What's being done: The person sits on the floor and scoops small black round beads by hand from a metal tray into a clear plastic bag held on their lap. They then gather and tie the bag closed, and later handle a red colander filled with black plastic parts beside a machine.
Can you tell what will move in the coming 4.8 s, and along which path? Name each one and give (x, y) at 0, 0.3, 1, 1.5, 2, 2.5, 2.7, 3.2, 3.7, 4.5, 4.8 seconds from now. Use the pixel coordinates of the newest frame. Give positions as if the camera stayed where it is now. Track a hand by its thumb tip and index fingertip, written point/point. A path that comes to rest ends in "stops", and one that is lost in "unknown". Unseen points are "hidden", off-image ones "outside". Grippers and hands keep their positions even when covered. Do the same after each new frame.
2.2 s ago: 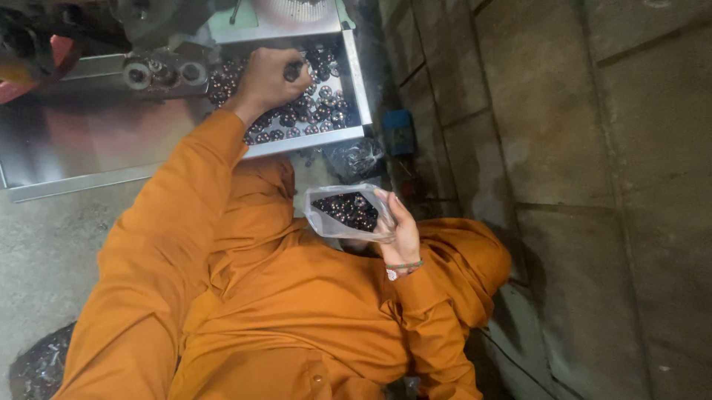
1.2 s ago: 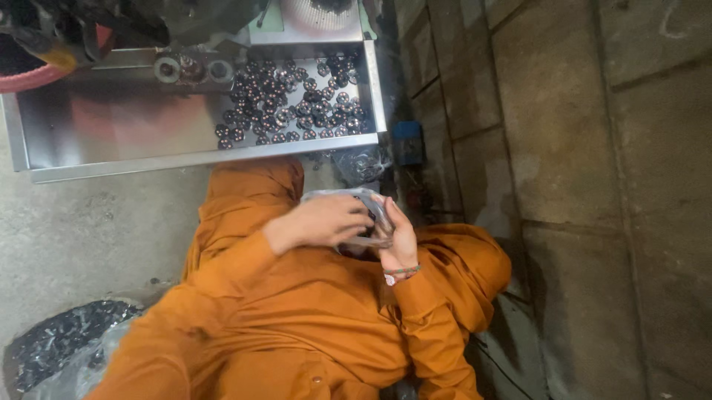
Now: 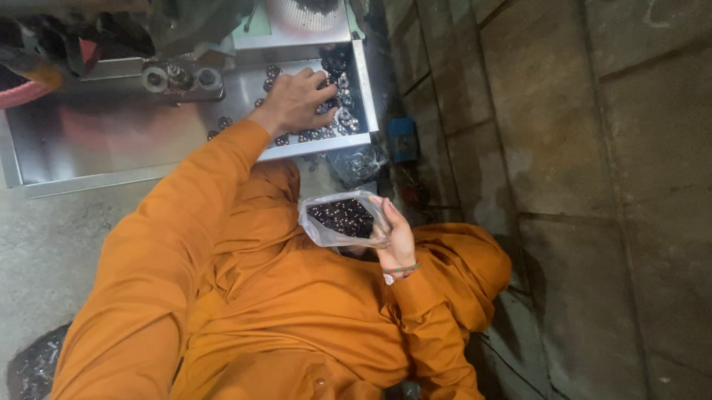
clear plastic bag of black beads: (342, 219) (342, 220) (355, 221) (345, 218) (345, 219) (346, 217) (347, 215) (358, 213) (356, 222) stops
handful of black round beads: (325, 98) (308, 80) (357, 218) hidden hidden hidden hidden hidden hidden hidden hidden
handful of black round beads: hidden hidden hidden hidden hidden (312, 82) (303, 95) (368, 220) hidden hidden hidden
left hand: (334, 110)/(327, 93) (324, 81)/(308, 78) (358, 235)/(352, 222) (264, 151)/(277, 135) (339, 138)/(351, 83) (327, 78)/(316, 77) (321, 89)/(315, 91) (375, 226)/(377, 215) (229, 153)/(221, 119) (345, 136)/(355, 77) (342, 121)/(350, 95)
right hand: (387, 197)/(369, 197) (389, 202)/(370, 200) (385, 199)/(365, 198) (391, 201)/(370, 198) (389, 200)/(368, 197) (390, 199)/(370, 196) (391, 198)/(370, 194) (397, 197)/(375, 192) (405, 202)/(381, 196) stops

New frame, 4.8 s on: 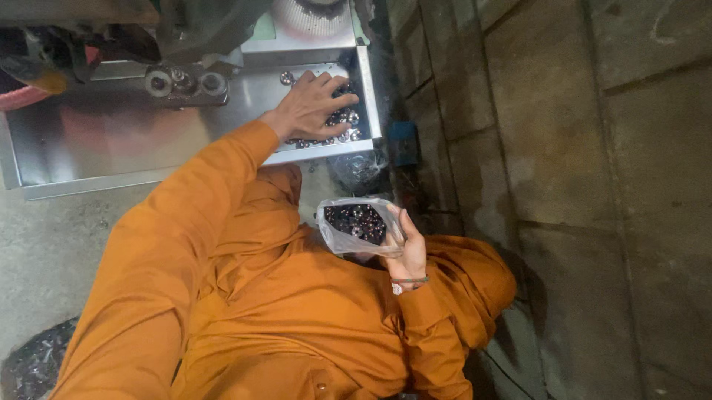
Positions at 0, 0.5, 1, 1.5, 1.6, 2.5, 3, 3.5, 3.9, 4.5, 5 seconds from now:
handful of black round beads: (338, 107) (312, 83) (374, 228) hidden hidden hidden hidden hidden hidden hidden hidden
handful of black round beads: hidden hidden hidden hidden hidden (287, 84) (297, 91) (297, 84) (297, 79) (305, 91) (306, 97)
left hand: (345, 125)/(353, 99) (329, 85)/(323, 81) (371, 230)/(360, 224) (307, 165)/(314, 155) (276, 120)/(288, 104) (296, 65)/(292, 72) (306, 73)/(309, 87) (329, 96)/(324, 77) (300, 54)/(305, 68) (325, 65)/(327, 77) (316, 97)/(305, 82)

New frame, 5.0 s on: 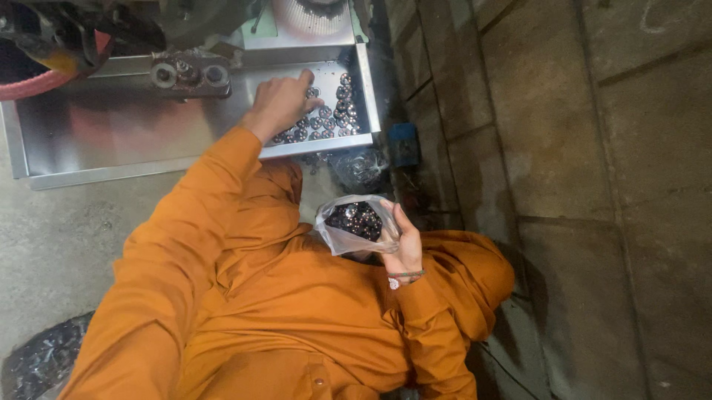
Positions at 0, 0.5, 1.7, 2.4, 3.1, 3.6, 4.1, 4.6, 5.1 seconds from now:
left hand: (317, 97)/(306, 83) (323, 116)/(310, 102) (333, 93)/(328, 94) (323, 113)/(325, 103) (361, 216)/(358, 206) (313, 147)/(324, 137) (296, 78)/(297, 75) (290, 106)/(281, 100) (299, 87)/(295, 82)

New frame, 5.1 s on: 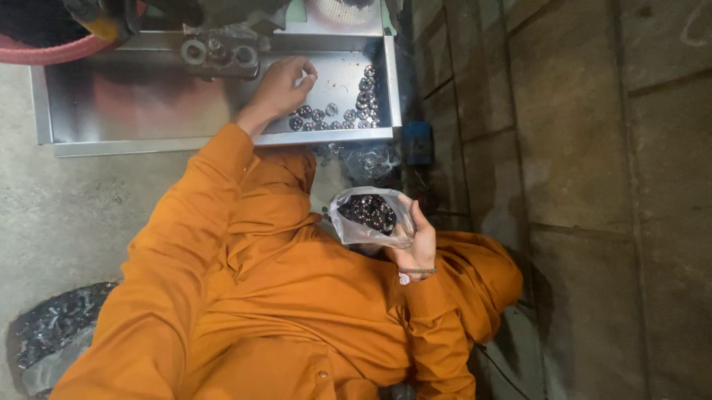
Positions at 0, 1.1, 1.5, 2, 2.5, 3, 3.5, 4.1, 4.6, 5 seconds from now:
clear plastic bag of black beads: (368, 216) (369, 217) (369, 218) (368, 217) (372, 212) (392, 213) (386, 210) (382, 210) stops
handful of black round beads: hidden hidden hidden (362, 99) (341, 82) (400, 220) hidden hidden hidden hidden
left hand: (320, 76)/(316, 71) (333, 97)/(323, 91) (341, 108)/(333, 97) (366, 123)/(371, 97) (362, 84)/(351, 87) (403, 214)/(404, 208) (340, 107)/(340, 101) (374, 111)/(369, 98) (374, 131)/(378, 115) (363, 85)/(355, 88)
right hand: (417, 200)/(396, 193) (417, 201)/(393, 193) (416, 202)/(393, 196) (414, 203)/(391, 196) (421, 203)/(400, 192) (439, 201)/(421, 189) (439, 203)/(420, 191) (433, 202)/(413, 191) stops

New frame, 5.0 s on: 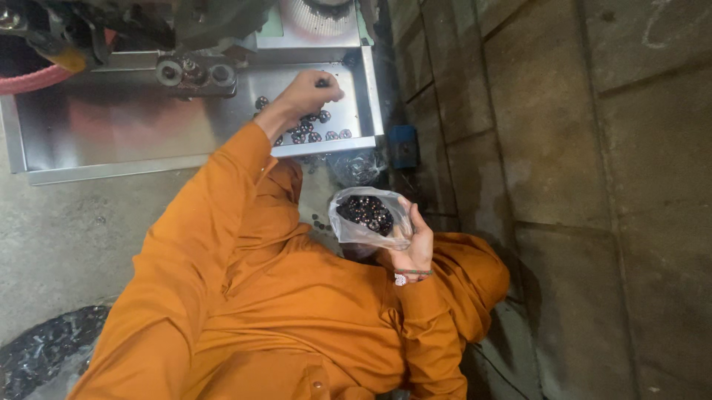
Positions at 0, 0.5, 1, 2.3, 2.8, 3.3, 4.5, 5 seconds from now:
handful of black round beads: (322, 84) (322, 74) (330, 105) (302, 82) (293, 89) hidden hidden hidden
left hand: (345, 94)/(337, 97) (337, 84)/(326, 69) (352, 124)/(353, 113) (323, 93)/(322, 90) (298, 68)/(307, 77) (297, 118)/(299, 104) (312, 114)/(319, 106) (317, 99)/(303, 84)

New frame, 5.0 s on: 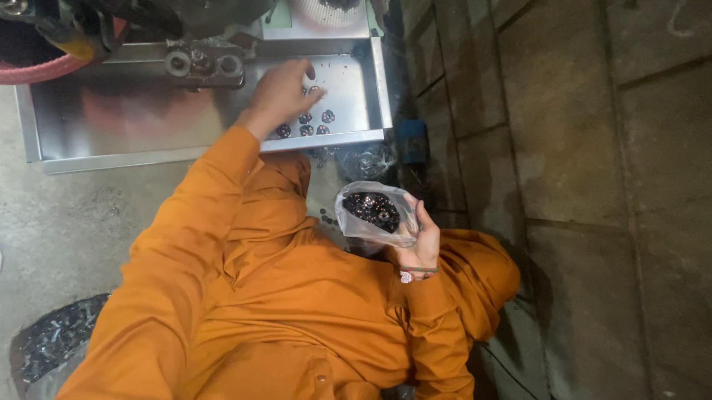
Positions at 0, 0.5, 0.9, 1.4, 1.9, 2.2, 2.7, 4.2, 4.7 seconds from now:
handful of black round beads: hidden (287, 74) (293, 77) (292, 80) (292, 83) (292, 84) (288, 86) (351, 162) hidden
left hand: (326, 92)/(312, 76) (304, 54)/(301, 64) (312, 83)/(300, 77) (331, 117)/(326, 105) (332, 117)/(328, 99) (305, 66)/(305, 69) (315, 98)/(312, 92) (361, 176)/(358, 166) (333, 173)/(346, 161)

